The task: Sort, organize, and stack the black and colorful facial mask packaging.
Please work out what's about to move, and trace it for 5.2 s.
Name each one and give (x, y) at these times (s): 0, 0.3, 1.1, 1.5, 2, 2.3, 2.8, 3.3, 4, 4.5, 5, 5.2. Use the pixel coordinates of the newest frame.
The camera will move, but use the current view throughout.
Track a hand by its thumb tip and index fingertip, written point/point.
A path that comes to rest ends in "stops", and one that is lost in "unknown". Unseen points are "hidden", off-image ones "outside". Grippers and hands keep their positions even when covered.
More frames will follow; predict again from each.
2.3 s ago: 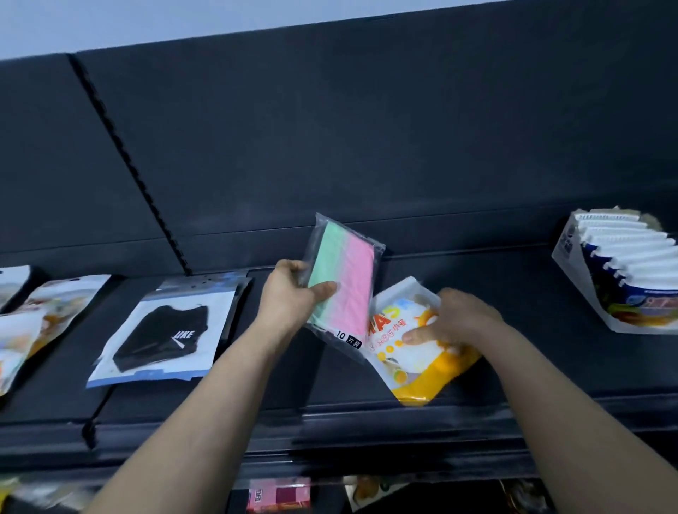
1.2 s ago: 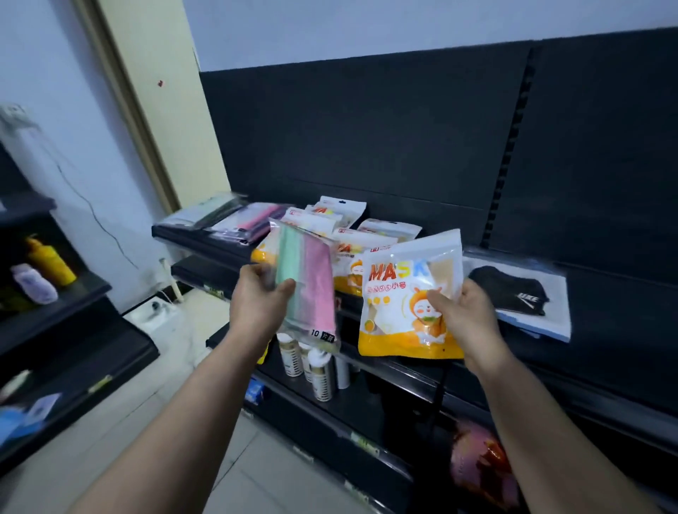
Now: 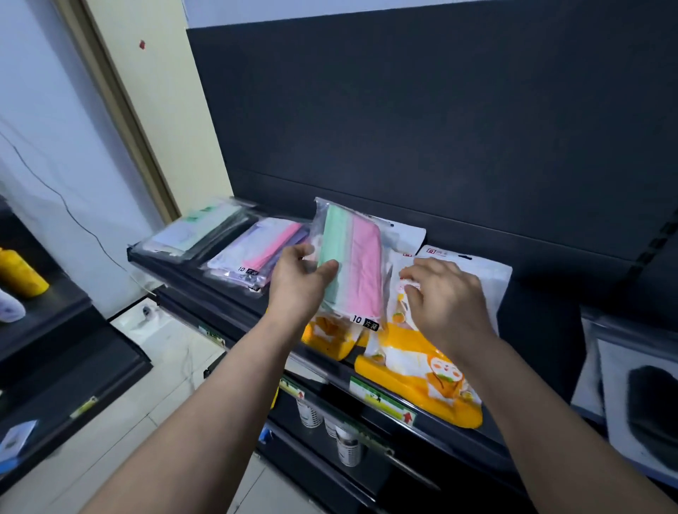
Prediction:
pink and green mask pack: (350, 264) (278, 230) (266, 240) (260, 239) stops
yellow and white cartoon mask pouch: (445, 318) (434, 308) (434, 308) (434, 308) (434, 308) (434, 308) (434, 308) (434, 308) (451, 314) (600, 379) outside outside
yellow and white cartoon mask pouch: (334, 329) (334, 329) (334, 329) (334, 329) (334, 329) (334, 329) (334, 329) (334, 329) (323, 315) (411, 356) outside outside
pile of yellow and white cartoon mask pouches: (413, 339) (413, 339) (413, 339) (413, 339) (413, 339) (413, 339) (413, 339) (413, 339) (399, 303) (522, 365) outside outside
bunch of black mask packs: (641, 397) (641, 397) (641, 397) (641, 397) (641, 397) outside outside (600, 322) (356, 261) (450, 295) outside outside
left hand: (335, 258)/(314, 248) (254, 219)/(244, 220) (242, 222)/(257, 217) (334, 234)/(350, 230) (500, 306)/(517, 299) (608, 350)/(592, 329) (671, 382)/(647, 368) (591, 288)/(564, 272) (341, 246)/(337, 247) (432, 275)/(430, 277) (617, 339)/(596, 335) (604, 333)/(600, 338)
right hand: (412, 287)/(404, 276) (331, 272)/(325, 263) (285, 271)/(284, 270) (358, 290)/(357, 280) (542, 378)/(532, 354) outside outside (628, 360)/(654, 330) (385, 295)/(418, 271) (507, 348)/(541, 322) outside outside

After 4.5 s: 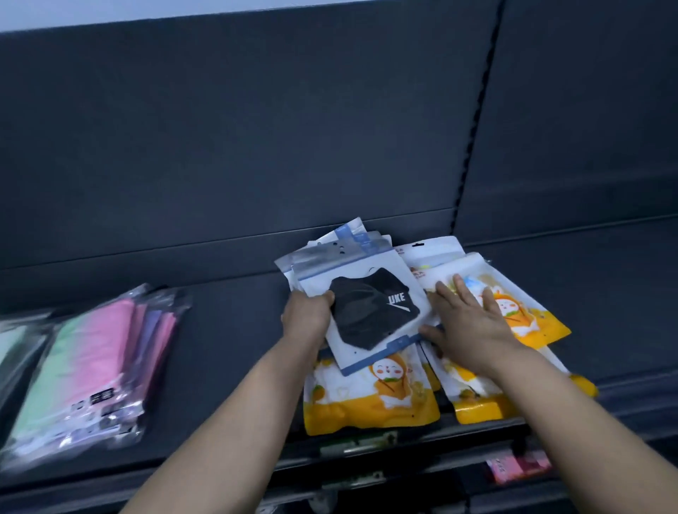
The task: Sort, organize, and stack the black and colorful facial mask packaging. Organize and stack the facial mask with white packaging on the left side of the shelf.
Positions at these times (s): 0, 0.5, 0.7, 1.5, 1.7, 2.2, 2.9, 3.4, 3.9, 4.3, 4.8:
pink and green mask pack: (79, 366) (79, 366) (79, 366) (79, 366) (79, 366) (79, 366) (82, 360) (181, 329) (255, 310) (249, 310) (249, 310)
yellow and white cartoon mask pouch: (500, 307) outside outside outside outside outside hidden hidden hidden hidden hidden
yellow and white cartoon mask pouch: (369, 382) (582, 345) (622, 329) (622, 329) (622, 329) (622, 329) hidden hidden hidden hidden hidden
pile of yellow and white cartoon mask pouches: (450, 329) (628, 302) (664, 298) (675, 258) (675, 258) (675, 258) hidden hidden hidden hidden hidden
bunch of black mask packs: (362, 300) (525, 275) (530, 268) (421, 323) (473, 314) (518, 309) (278, 312) (278, 312) (278, 312) hidden hidden
stack of pink and purple mask packs: (111, 373) (111, 373) (111, 373) (111, 373) (111, 373) (111, 373) (115, 375) (201, 346) (273, 321) (262, 328) (262, 328)
stack of white face mask packs: (13, 350) (13, 350) (13, 350) (13, 350) (13, 350) (13, 350) (13, 350) (13, 350) (13, 350) (4, 395) (96, 367)
left hand: (333, 289)/(327, 290) (478, 269)/(460, 271) (469, 269)/(467, 273) (386, 313)/(345, 284) (430, 306)/(386, 276) (408, 296)/(380, 280) (33, 353)/(27, 335) (162, 336)/(144, 313) (173, 319)/(166, 301) outside outside
right hand: (421, 318)/(428, 282) (569, 294)/(570, 263) (588, 278)/(572, 248) (474, 317)/(448, 289) (519, 309)/(488, 282) (457, 291)/(446, 273) (121, 364)/(129, 335) (177, 347)/(184, 313) (202, 318)/(197, 300) outside/(8, 368) (43, 374)/(79, 336)

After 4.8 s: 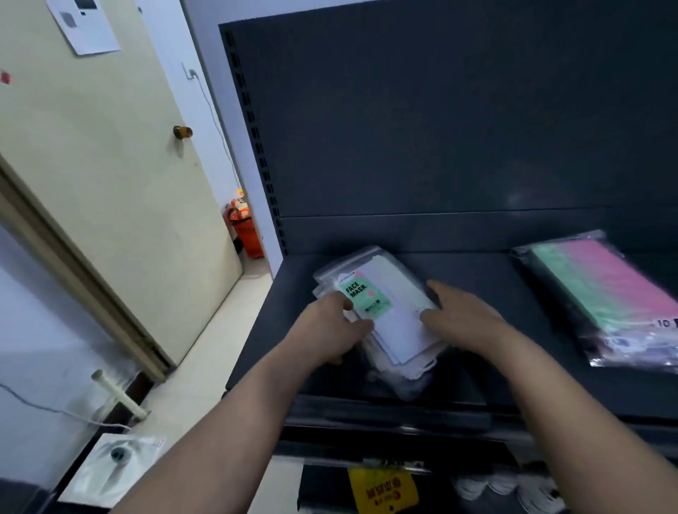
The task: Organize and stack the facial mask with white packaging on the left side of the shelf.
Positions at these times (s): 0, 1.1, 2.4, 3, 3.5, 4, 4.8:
stack of white face mask packs: (383, 316) (391, 319) (375, 334) (384, 340) (385, 349) (374, 348) (385, 350)
left hand: (369, 321)/(352, 308) (371, 352)/(371, 276) (357, 292)/(350, 288) (354, 276)/(345, 278) (356, 280)/(348, 288) (348, 275)/(339, 269) (352, 278)/(349, 278)
right hand: (422, 309)/(424, 282) (413, 291)/(431, 261) (406, 311)/(407, 285) (379, 335)/(389, 272) (385, 332)/(384, 291) (370, 339)/(364, 296) (376, 350)/(392, 298)

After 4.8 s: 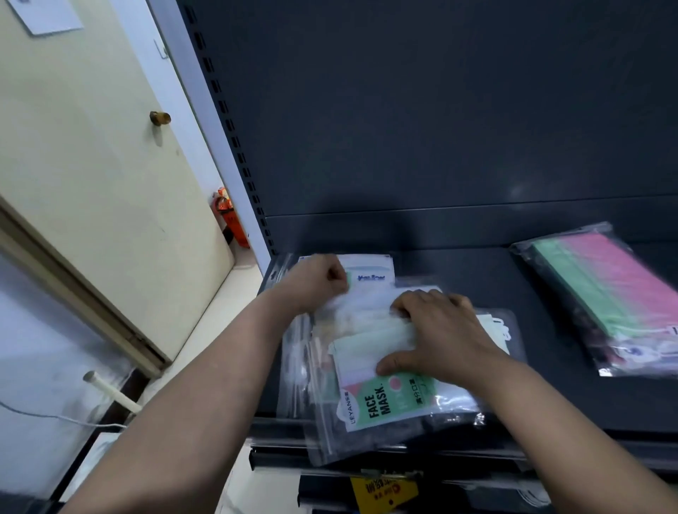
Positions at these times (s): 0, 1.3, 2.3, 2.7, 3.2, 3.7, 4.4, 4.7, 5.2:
stack of white face mask packs: (381, 355) (344, 340) (347, 328) (330, 333) (335, 338) (336, 334) (324, 336) (326, 333) (337, 334)
left hand: (344, 284)/(341, 283) (327, 287)/(322, 313) (327, 271)/(338, 262) (316, 335)/(327, 303) (319, 360)/(315, 313) (324, 355)/(292, 306) (330, 288)/(324, 266) (337, 293)/(332, 264) (349, 324)/(333, 279)
right hand: (372, 368)/(387, 306) (337, 350)/(355, 297) (328, 387)/(318, 338) (372, 341)/(396, 302) (401, 341)/(419, 298) (366, 323)/(392, 286) (317, 368)/(332, 308) (321, 364)/(332, 306) (339, 334)/(365, 300)

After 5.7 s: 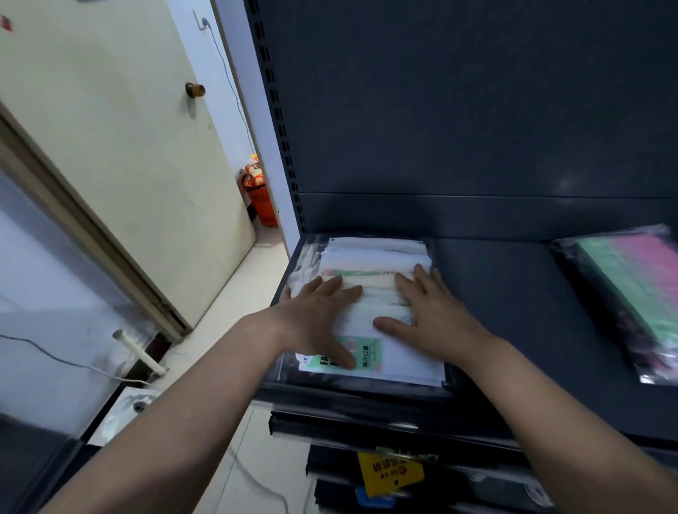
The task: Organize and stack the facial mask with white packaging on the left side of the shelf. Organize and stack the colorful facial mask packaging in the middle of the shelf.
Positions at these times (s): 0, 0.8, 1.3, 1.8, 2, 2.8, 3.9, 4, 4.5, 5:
pink and green mask pack: (638, 284) (638, 284) (638, 284) (638, 284) (638, 284) (638, 284) (638, 284) (638, 284) (638, 284) outside
stack of pink and purple mask packs: (636, 304) (636, 304) (636, 304) (636, 304) (636, 304) (636, 304) (636, 304) (636, 304) (636, 304) outside
left hand: (355, 360)/(360, 282) (345, 345)/(334, 266) (355, 275)/(341, 267) (346, 246)/(356, 255) (354, 244)/(353, 243) (351, 260)/(355, 259) (366, 271)/(380, 259) (400, 287)/(412, 274) (626, 297)/(598, 263) outside/(630, 280)
right hand: (376, 320)/(399, 269) (372, 348)/(387, 289) (360, 351)/(378, 287) (360, 353)/(374, 287) (364, 349)/(376, 285) (365, 352)/(373, 300) (395, 319)/(396, 292) (437, 324)/(429, 298) outside outside

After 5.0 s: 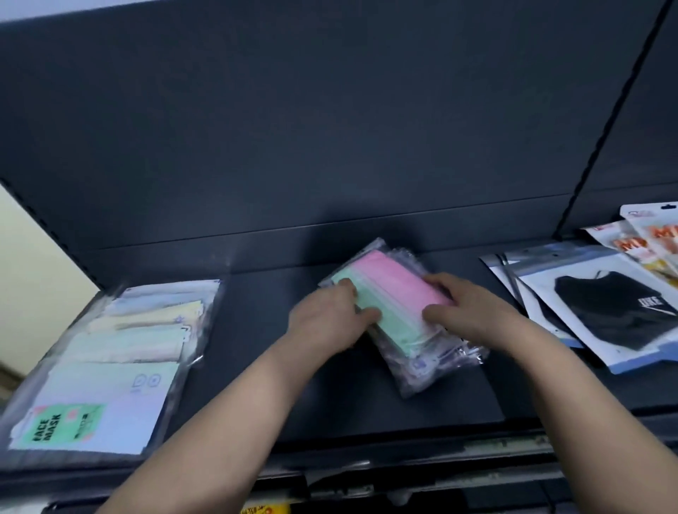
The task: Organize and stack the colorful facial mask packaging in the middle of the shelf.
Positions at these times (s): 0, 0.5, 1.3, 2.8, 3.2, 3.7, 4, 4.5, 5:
pink and green mask pack: (390, 297) (407, 312) (363, 346) (356, 365) (378, 375) (354, 362) (350, 367) (340, 357) (334, 361)
stack of pink and purple mask packs: (405, 318) (412, 323) (388, 327) (355, 316) (367, 320) (351, 313) (347, 314) (345, 307) (342, 309)
left hand: (373, 307)/(350, 292) (413, 274)/(411, 273) (369, 366)/(351, 305) (337, 304)/(335, 293) (351, 309)/(342, 307) (323, 269)/(318, 258) (324, 300)/(314, 304) (329, 291)/(338, 284) (349, 306)/(348, 271)
right hand: (419, 312)/(422, 276) (439, 343)/(422, 308) (384, 342)/(393, 332) (377, 367)/(372, 322) (394, 387)/(398, 313) (368, 368)/(379, 304) (370, 374)/(365, 351) (350, 374)/(358, 334) (347, 379)/(352, 329)

